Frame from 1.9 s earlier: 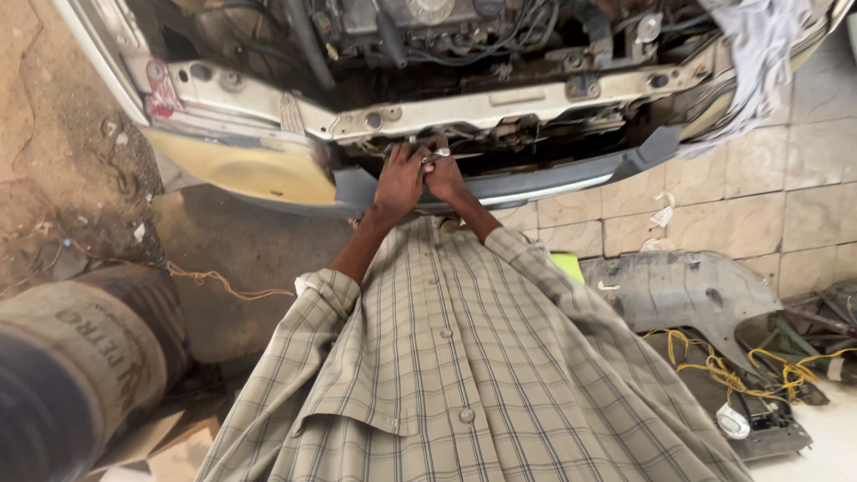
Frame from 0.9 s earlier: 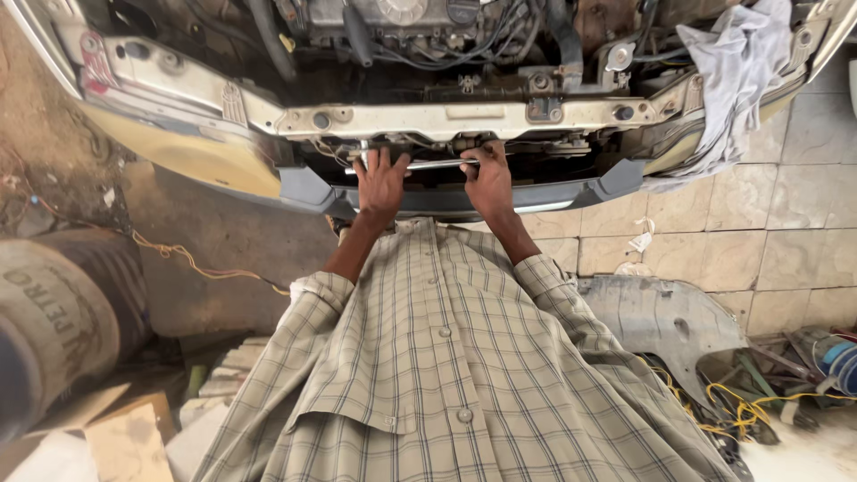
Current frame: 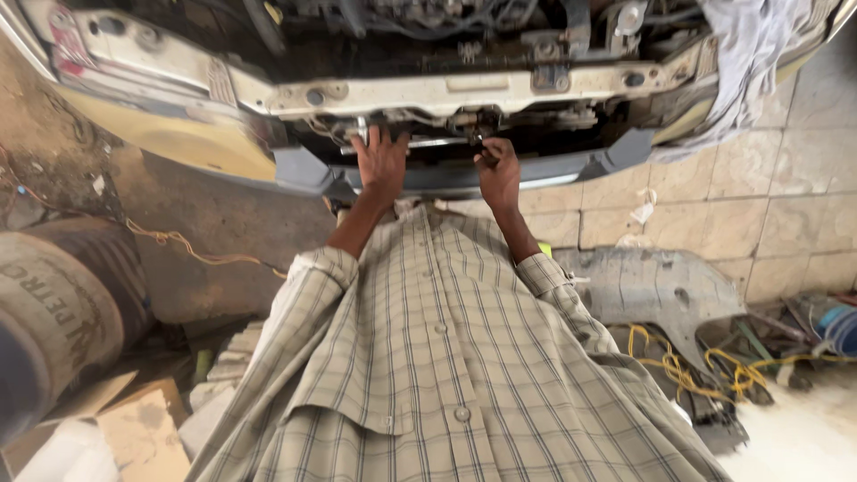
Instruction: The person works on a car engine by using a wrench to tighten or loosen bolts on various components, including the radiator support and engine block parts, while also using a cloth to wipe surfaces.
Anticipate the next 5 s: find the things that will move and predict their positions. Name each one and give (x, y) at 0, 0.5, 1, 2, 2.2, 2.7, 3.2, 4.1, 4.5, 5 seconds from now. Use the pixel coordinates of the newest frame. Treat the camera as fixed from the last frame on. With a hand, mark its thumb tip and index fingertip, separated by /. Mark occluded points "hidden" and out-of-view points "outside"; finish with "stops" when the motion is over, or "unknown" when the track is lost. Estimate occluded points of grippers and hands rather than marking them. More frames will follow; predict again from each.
chrome sliding T-handle socket wrench: (412, 143) (400, 146) (390, 141) (363, 143) (379, 146) (414, 163) (419, 162) (402, 153) (381, 147) (358, 150)
left hand: (395, 157)/(402, 133) (393, 159)/(386, 160) (383, 149)/(386, 125) (365, 144)/(355, 152) (380, 146)/(370, 154) (363, 161)/(363, 157) (372, 164)/(369, 161) (366, 154)/(362, 159) (363, 149)/(354, 160) (363, 153)/(349, 166)
right hand: (476, 155)/(487, 143) (444, 158)/(446, 145) (412, 146)/(418, 139) (375, 156)/(377, 157) (384, 152)/(385, 150) (420, 172)/(431, 160) (424, 168)/(441, 159) (421, 151)/(433, 147) (410, 145)/(412, 144) (376, 159)/(379, 160)

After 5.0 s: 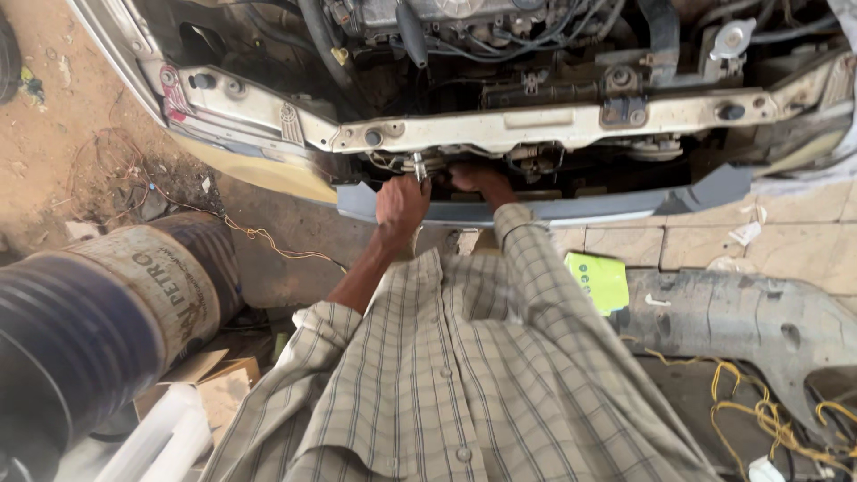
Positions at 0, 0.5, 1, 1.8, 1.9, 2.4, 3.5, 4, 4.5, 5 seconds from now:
chrome sliding T-handle socket wrench: (426, 173) (448, 180) (483, 184) (483, 187) (483, 184) (480, 187) (475, 189) (475, 187) (475, 181) (460, 182)
left hand: (429, 181)/(415, 193) (430, 177)/(422, 183) (432, 183)/(431, 179) (450, 191)/(429, 180) (448, 188)/(426, 176) (450, 195)/(422, 179) (444, 195)/(423, 182) (443, 196)/(425, 176) (447, 195)/(425, 186) (440, 196)/(422, 187)
right hand: (444, 178)/(448, 177) (463, 178)/(472, 181) (486, 191)/(510, 178) (480, 198)/(504, 185) (483, 194)/(506, 185) (476, 197)/(499, 185) (478, 195)/(500, 185) (477, 196)/(499, 184) (479, 188)/(500, 180) (481, 182)/(491, 179)

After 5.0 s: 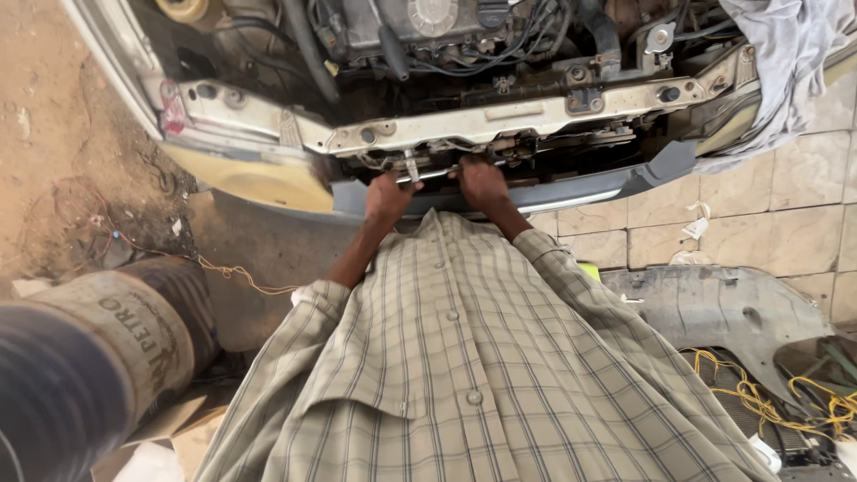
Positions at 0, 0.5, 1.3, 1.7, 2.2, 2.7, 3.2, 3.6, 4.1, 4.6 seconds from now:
chrome sliding T-handle socket wrench: (438, 173) (417, 177) (452, 170) (466, 167) (460, 165) (459, 168) (454, 169) (449, 170) (445, 173) (442, 174)
left hand: (421, 184)/(404, 180) (418, 186)/(393, 192) (441, 181)/(426, 183) (444, 180)/(432, 176) (442, 174)/(425, 170) (441, 176)/(426, 177) (433, 175)/(419, 181) (434, 183)/(412, 187) stops
right hand: (457, 171)/(465, 169) (431, 180)/(433, 180) (463, 170)/(470, 169) (476, 167)/(491, 159) (471, 166)/(488, 156) (469, 166)/(481, 161) (466, 166)/(476, 164) (465, 167)/(472, 167) (458, 170)/(465, 160) (455, 171)/(451, 164)

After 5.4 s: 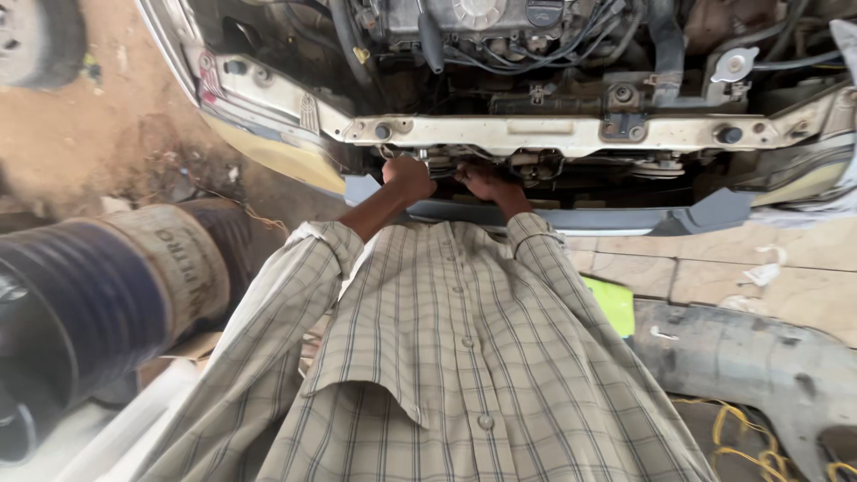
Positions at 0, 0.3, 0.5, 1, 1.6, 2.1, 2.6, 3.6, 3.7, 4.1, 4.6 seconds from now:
chrome sliding T-handle socket wrench: (439, 171) (452, 171) (461, 176) (461, 196) (418, 228) (388, 237) (389, 230) (371, 229) (381, 230) (450, 243) (518, 258)
left hand: (435, 185)/(412, 180) (447, 180)/(426, 174) (453, 184)/(433, 178) (443, 202)/(425, 204) (376, 193)/(384, 177) (359, 216)/(367, 193) (366, 200)/(379, 185) (342, 194)/(352, 176) (353, 198)/(354, 174) (418, 214)/(418, 201) (486, 233)/(478, 224)
right hand: (456, 176)/(463, 178) (459, 172)/(468, 168) (470, 179)/(480, 172) (466, 197)/(487, 197) (432, 249)/(451, 245) (402, 255)/(423, 252) (397, 253)/(419, 248) (375, 250)/(395, 239) (385, 250)/(405, 242) (464, 269)/(477, 258) (536, 279)/(544, 258)

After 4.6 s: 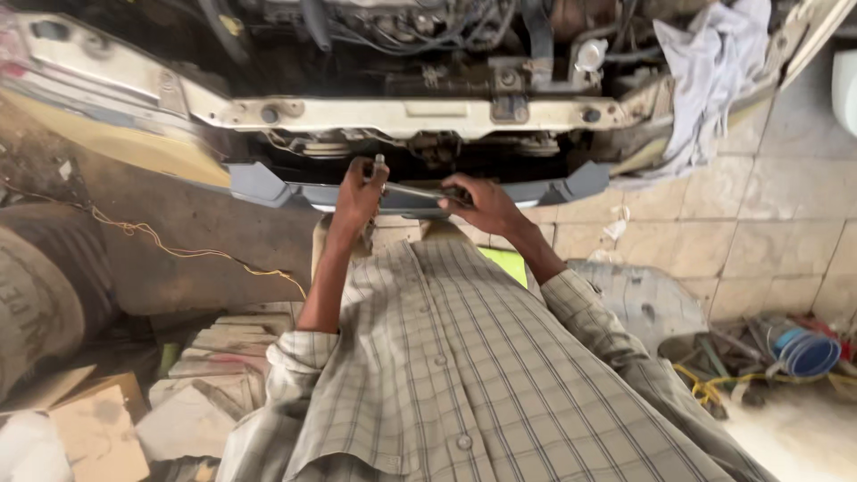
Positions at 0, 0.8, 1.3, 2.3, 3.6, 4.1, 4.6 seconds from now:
chrome sliding T-handle socket wrench: (422, 191) (496, 214) (586, 204) (645, 161) (642, 93) (646, 89) (650, 94)
left hand: (386, 171)/(377, 166) (458, 162)/(450, 156) (566, 185)/(553, 164) (637, 167)/(608, 164) (636, 104)/(615, 104) (641, 100)/(616, 101) (649, 94)/(622, 94)
right hand: (442, 206)/(447, 189) (484, 216)/(495, 205) (587, 214)/(592, 198) (645, 173)/(652, 163) (654, 89)/(658, 81) (657, 89)/(662, 76) (657, 102)/(664, 91)

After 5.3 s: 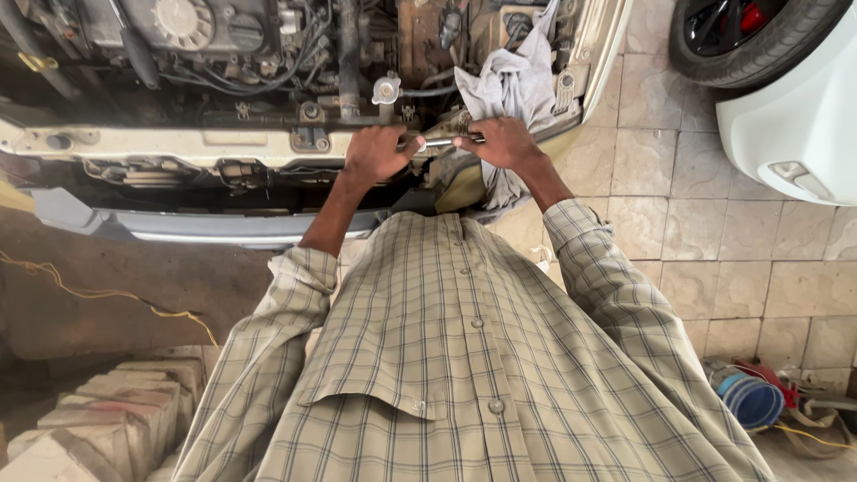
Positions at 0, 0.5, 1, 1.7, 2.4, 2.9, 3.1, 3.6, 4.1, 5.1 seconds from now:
chrome sliding T-handle socket wrench: (437, 142) (433, 146) (424, 159) (432, 214) (516, 212) (496, 202) (502, 190) (501, 146) (483, 143) (373, 217)
left hand: (426, 140)/(402, 135) (424, 136)/(402, 139) (410, 131)/(394, 136) (425, 192)/(414, 185) (432, 177)/(432, 173) (441, 172)/(437, 173) (439, 175)/(436, 163) (358, 265)/(338, 249) (232, 233)/(230, 225) (160, 207)/(146, 199)
right hand: (455, 145)/(474, 139) (456, 154)/(478, 165) (447, 176)/(457, 198) (452, 230)/(458, 237) (522, 246)/(523, 266) (513, 238)/(515, 260) (517, 227)/(517, 249) (511, 182)/(507, 206) (485, 183)/(464, 208) (356, 201)/(365, 198)

